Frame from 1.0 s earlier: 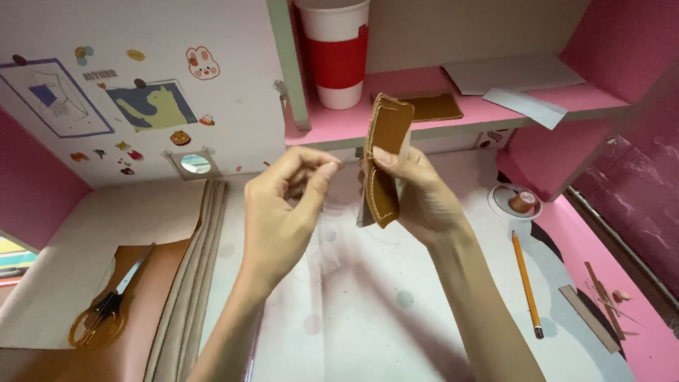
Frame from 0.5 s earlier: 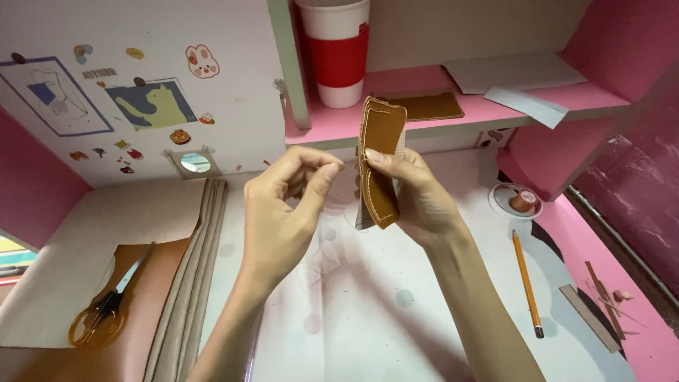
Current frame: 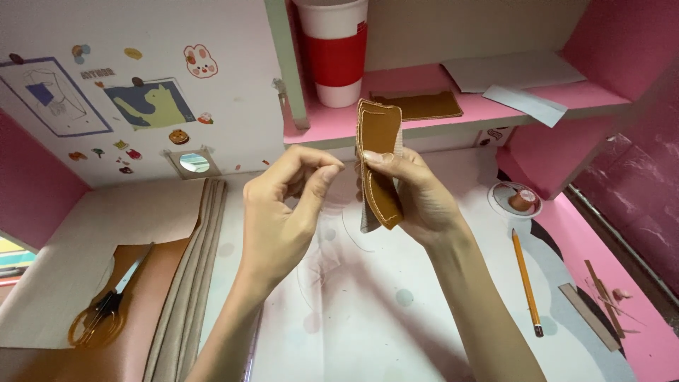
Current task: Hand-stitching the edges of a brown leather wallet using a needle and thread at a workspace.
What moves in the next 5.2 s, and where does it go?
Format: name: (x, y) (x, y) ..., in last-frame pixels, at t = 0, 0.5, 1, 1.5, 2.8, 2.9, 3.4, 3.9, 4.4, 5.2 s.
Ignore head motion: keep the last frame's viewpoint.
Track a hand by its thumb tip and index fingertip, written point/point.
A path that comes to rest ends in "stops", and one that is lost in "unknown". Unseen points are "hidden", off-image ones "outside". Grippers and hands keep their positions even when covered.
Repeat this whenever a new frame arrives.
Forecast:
brown leather wallet: (379, 164) (378, 166) (362, 172) (365, 170) (541, 107) (550, 106) (435, 130) (365, 166) (370, 168) (375, 165)
sewing needle with thread: (350, 162) (346, 165) (329, 161) (344, 161) (309, 204) (279, 207) (275, 165) (327, 159) (287, 157) (324, 179)
left hand: (331, 167)/(336, 177) (332, 170)/(336, 176) (328, 160)/(321, 150) (328, 169)/(338, 150) (299, 207)/(299, 216) (276, 211)/(277, 219) (293, 164)/(318, 152) (327, 173)/(343, 168) (293, 154)/(297, 152) (343, 183)/(337, 177)
right hand: (366, 158)/(365, 177) (355, 164)/(362, 172) (338, 170)/(344, 164) (345, 166)/(349, 159) (522, 92)/(536, 84) (535, 91)/(551, 79) (423, 123)/(420, 118) (339, 163)/(342, 161) (348, 162)/(348, 156) (340, 156)/(353, 142)

